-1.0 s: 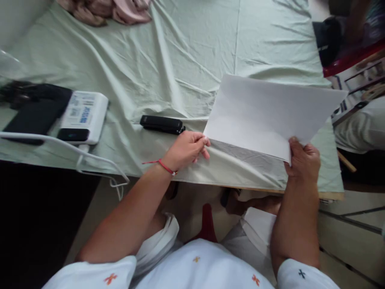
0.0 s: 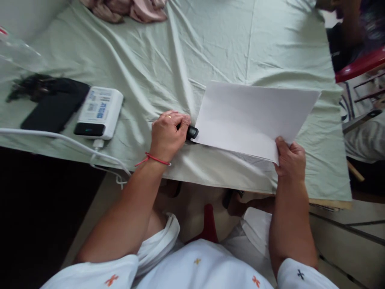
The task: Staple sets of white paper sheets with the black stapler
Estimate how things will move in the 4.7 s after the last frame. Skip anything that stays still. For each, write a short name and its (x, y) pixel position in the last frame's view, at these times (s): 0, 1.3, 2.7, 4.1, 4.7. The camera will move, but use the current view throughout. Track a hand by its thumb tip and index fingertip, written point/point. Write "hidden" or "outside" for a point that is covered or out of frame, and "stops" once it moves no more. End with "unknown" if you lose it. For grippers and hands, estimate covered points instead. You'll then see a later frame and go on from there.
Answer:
stack of white paper sheets: (253, 119) (268, 120) (289, 123) (279, 124) (271, 131)
black stapler: (177, 129) (173, 126) (173, 123) stops
left hand: (188, 117)/(191, 125) (185, 103)/(185, 101) (249, 133)/(229, 138) (227, 138)/(223, 135) (234, 132)/(221, 138)
right hand: (276, 134)/(277, 140) (291, 140)/(294, 143) (310, 148)/(313, 147) (307, 151)/(311, 149) (310, 148)/(312, 149)

